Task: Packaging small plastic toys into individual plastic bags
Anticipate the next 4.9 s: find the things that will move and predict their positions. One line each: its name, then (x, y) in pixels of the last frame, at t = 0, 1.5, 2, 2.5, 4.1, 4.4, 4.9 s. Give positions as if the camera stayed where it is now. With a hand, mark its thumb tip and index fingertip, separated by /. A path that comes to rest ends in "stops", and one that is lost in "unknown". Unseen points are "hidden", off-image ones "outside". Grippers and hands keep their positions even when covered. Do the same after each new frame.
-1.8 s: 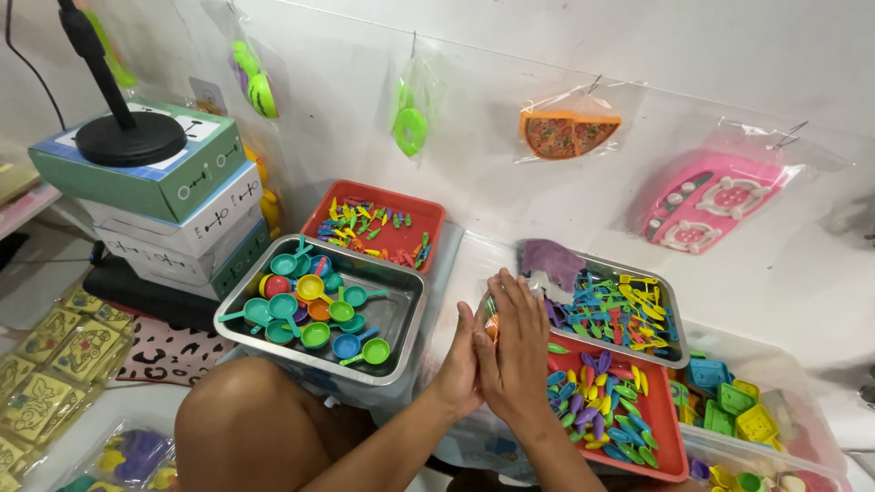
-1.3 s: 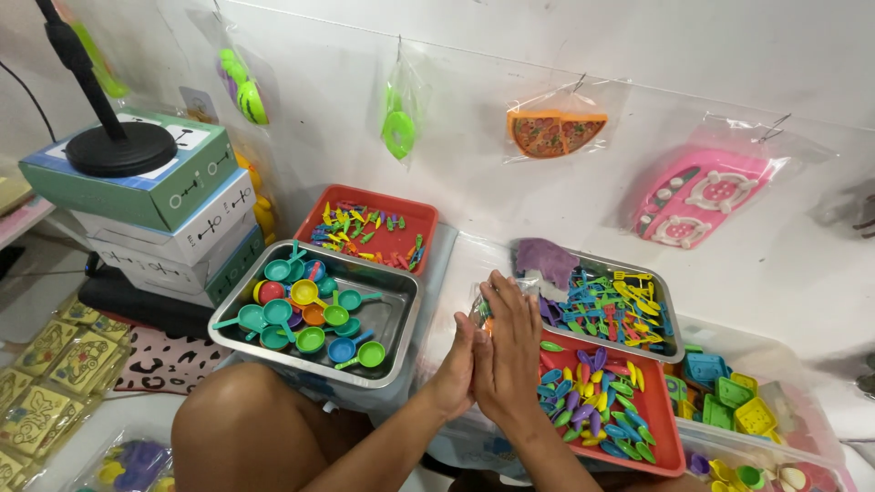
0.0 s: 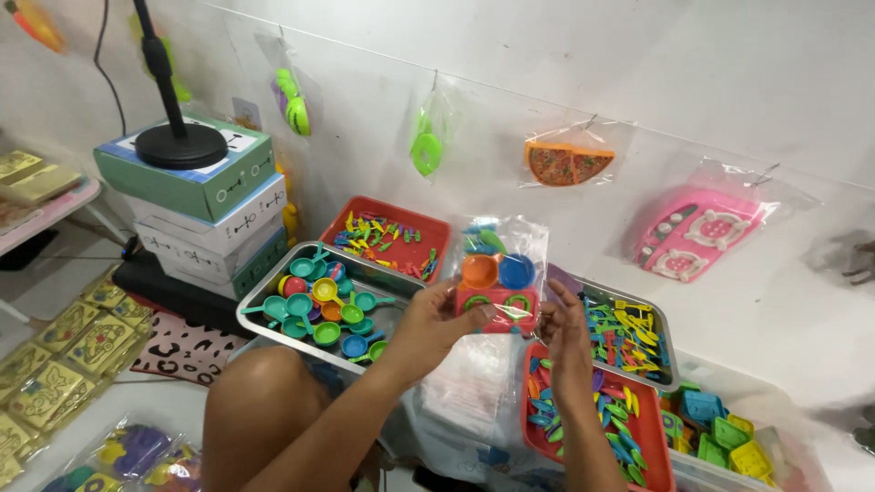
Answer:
clear bag of toys with red stove: (499, 277) outside outside outside hidden hidden hidden
blue toy stove: hidden hidden hidden hidden (710, 380) (705, 348) (472, 258)
left hand: (495, 308)/(499, 288) outside outside (76, 375)/(56, 365) unknown

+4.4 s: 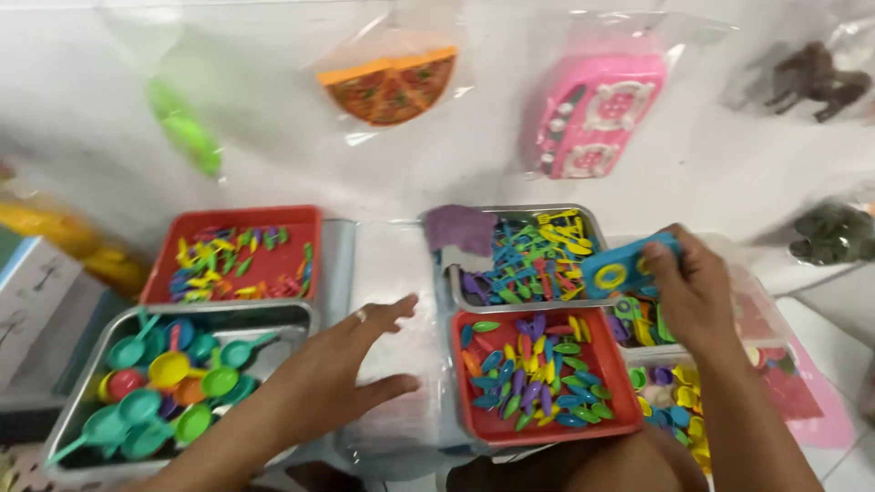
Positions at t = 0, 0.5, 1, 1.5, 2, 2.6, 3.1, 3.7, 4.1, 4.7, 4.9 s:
blue toy stove: (629, 267) (308, 287) (309, 281) (366, 305) (403, 296) (401, 376) (402, 428) (393, 421) (400, 416) (377, 321) (354, 304)
purple cleaning cloth: (461, 235) (450, 227) (489, 205) (445, 281) (495, 283) (484, 323) (493, 355) (496, 352) (493, 350) (504, 267) (418, 282)
left hand: (410, 390)/(416, 305) (311, 313)/(306, 291) (303, 290)/(313, 272) (376, 312)/(378, 284) (387, 334)/(387, 303) (360, 393)/(358, 376) (329, 449)/(321, 461) (337, 451)/(322, 440) (368, 423)/(334, 432) (375, 329)/(370, 316) (368, 313)/(372, 284)
right hand: (655, 246)/(647, 264) (410, 235)/(432, 213) (466, 206)/(481, 214) (397, 300)/(408, 281) (413, 305)/(436, 258) (414, 368)/(430, 354) (466, 416)/(450, 415) (466, 401)/(446, 402) (456, 395)/(440, 396) (509, 274)/(501, 255) (388, 351)/(359, 311)

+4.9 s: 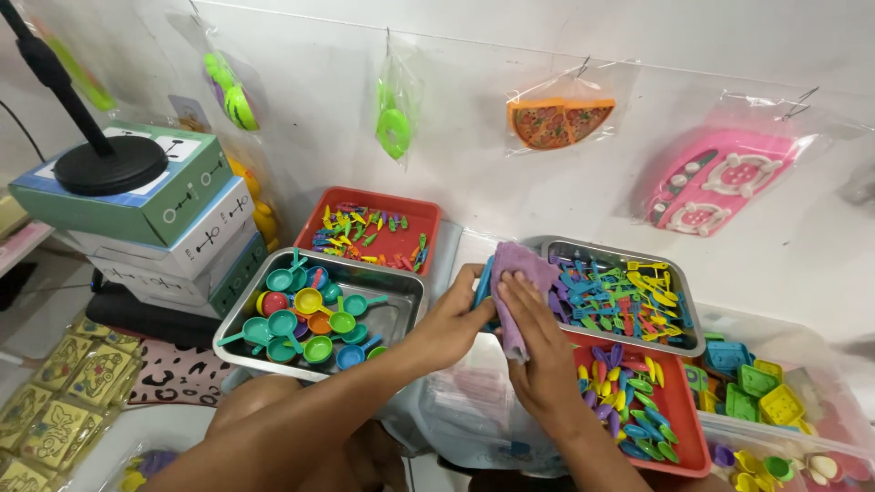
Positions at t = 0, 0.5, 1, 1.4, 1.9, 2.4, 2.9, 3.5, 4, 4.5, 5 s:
blue toy stove: (485, 286) (495, 292) (485, 282) (490, 287) (491, 266) (498, 267) (522, 285) (500, 284) (486, 325) (488, 316) (490, 310)
purple cleaning cloth: (521, 290) (534, 283) (510, 309) (520, 302) (496, 317) (508, 310) (505, 327) (491, 330) (504, 350) (509, 346) (507, 330)
left hand: (497, 295)/(502, 274) (487, 277)/(500, 258) (480, 271)/(493, 253) (481, 269)/(493, 250) (458, 253)/(499, 246) (472, 274)/(499, 253) (482, 285)/(529, 290) (490, 283)/(503, 310) (518, 333)/(505, 333) (515, 328)/(512, 320) (494, 293)/(501, 278)
right hand: (509, 329)/(501, 288) (513, 326)/(514, 289) (513, 343)/(504, 307) (509, 338)/(509, 304) (495, 351)/(480, 311) (496, 333)/(495, 298) (498, 346)/(489, 305) (535, 323)/(509, 299) (516, 323)/(512, 305) (520, 319)/(514, 293) (523, 310)/(522, 293)

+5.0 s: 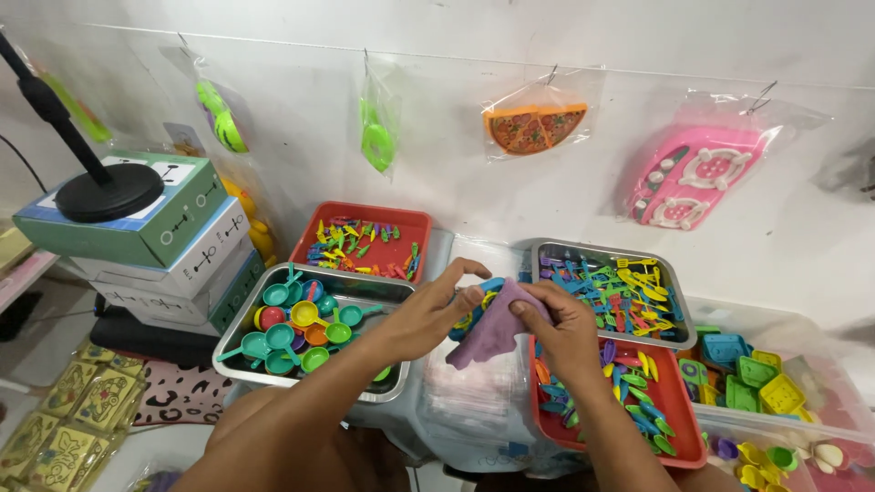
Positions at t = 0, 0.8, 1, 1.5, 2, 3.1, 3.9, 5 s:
blue toy stove: (479, 306) (457, 284) (454, 281) (469, 284) (475, 281) (477, 301) (482, 303) (474, 296)
purple cleaning cloth: (496, 325) (509, 326) (548, 307) (508, 299) (522, 306) (512, 311) (512, 322) (554, 306)
left hand: (479, 288)/(488, 274) (456, 260)/(480, 235) (458, 262)/(478, 234) (466, 273)/(492, 246) (473, 280)/(506, 256) (468, 275)/(499, 250) (485, 288)/(500, 257) (459, 266)/(485, 240)
right hand: (511, 305)/(509, 288) (525, 311)/(532, 306) (575, 292)/(588, 298) (497, 322)/(500, 301) (504, 324)/(495, 317) (520, 312)/(537, 298) (502, 312)/(509, 294) (581, 285)/(577, 277)

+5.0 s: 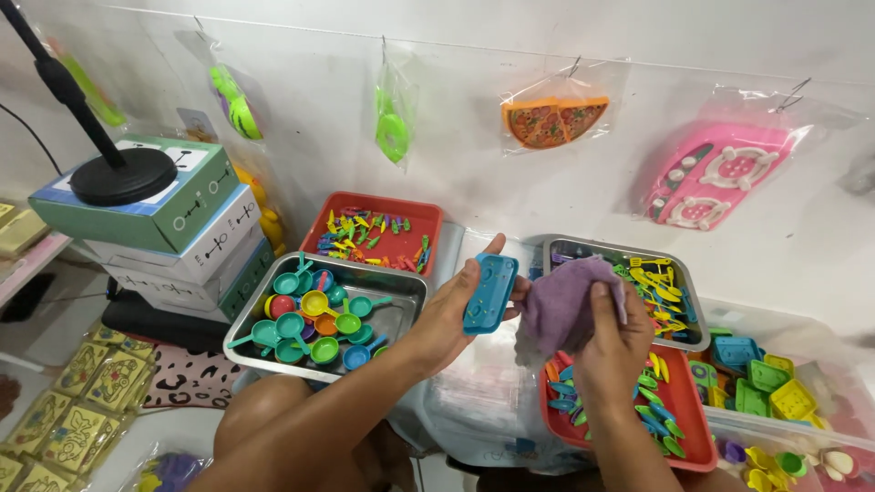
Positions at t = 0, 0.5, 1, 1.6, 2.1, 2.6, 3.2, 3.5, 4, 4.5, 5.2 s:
blue toy stove: (489, 294) (512, 298) (502, 302) (491, 306) stops
purple cleaning cloth: (567, 306) (624, 293) (566, 327) (553, 305) (546, 315) (538, 339) (539, 331) (550, 323) (558, 317) (514, 313) (506, 356)
left hand: (473, 262)/(499, 237) (515, 318)/(517, 273) (577, 307)/(570, 292) (535, 271)/(538, 244) (534, 296)/(540, 285) (547, 313)/(547, 298) (545, 294)/(536, 292) (556, 325)/(546, 265) (526, 292)/(515, 229) (523, 290)/(509, 300) (517, 335)/(505, 335)
right hand: (596, 286)/(592, 277) (652, 263)/(654, 260) (569, 290)/(576, 254) (582, 295)/(582, 272) (587, 278)/(589, 276) (566, 288)/(553, 288) (545, 309)/(546, 290) (564, 294)/(561, 282) (576, 285)/(573, 275) (555, 300)/(552, 288) (518, 341)/(521, 310)

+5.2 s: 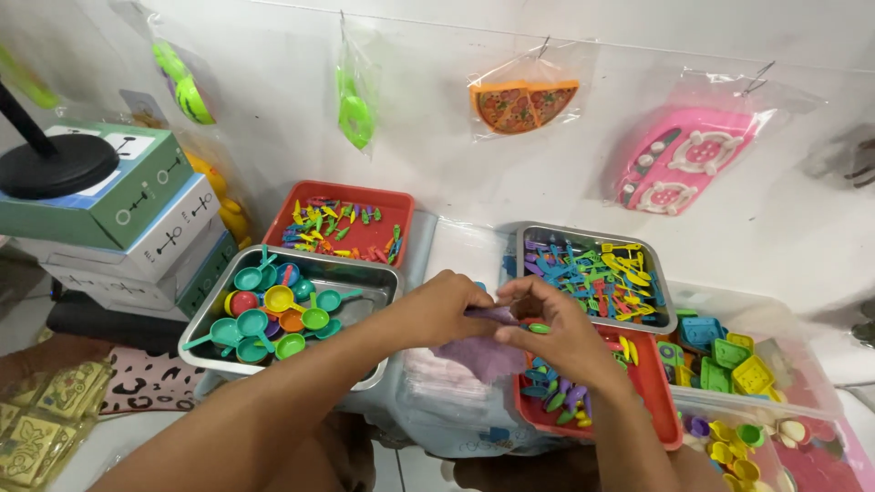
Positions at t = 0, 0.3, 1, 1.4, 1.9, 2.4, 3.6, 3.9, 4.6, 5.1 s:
purple cleaning cloth: (485, 347) (493, 327) (487, 347) (435, 283) (465, 281) (459, 274) (563, 287) (528, 297) (507, 282) (516, 306)
small yellow toy pot: hidden hidden hidden hidden hidden (770, 385) (598, 330) (544, 312) (574, 283) (552, 290)
left hand: (496, 326)/(485, 326) (491, 318)/(465, 327) (492, 343)/(459, 343) (437, 275)/(429, 291) (500, 258)/(505, 248) (445, 246)/(455, 241) (548, 305)/(582, 269) (537, 284)/(556, 262) (500, 256)/(518, 262) (538, 292)/(546, 279)
right hand: (497, 332)/(500, 300) (525, 294)/(532, 288) (496, 320)/(496, 301) (712, 386)/(718, 371) (699, 445)/(718, 457) (757, 392)/(776, 404) (562, 297)/(581, 269) (528, 325)/(555, 292) (559, 299)/(590, 263) (530, 310)/(556, 268)

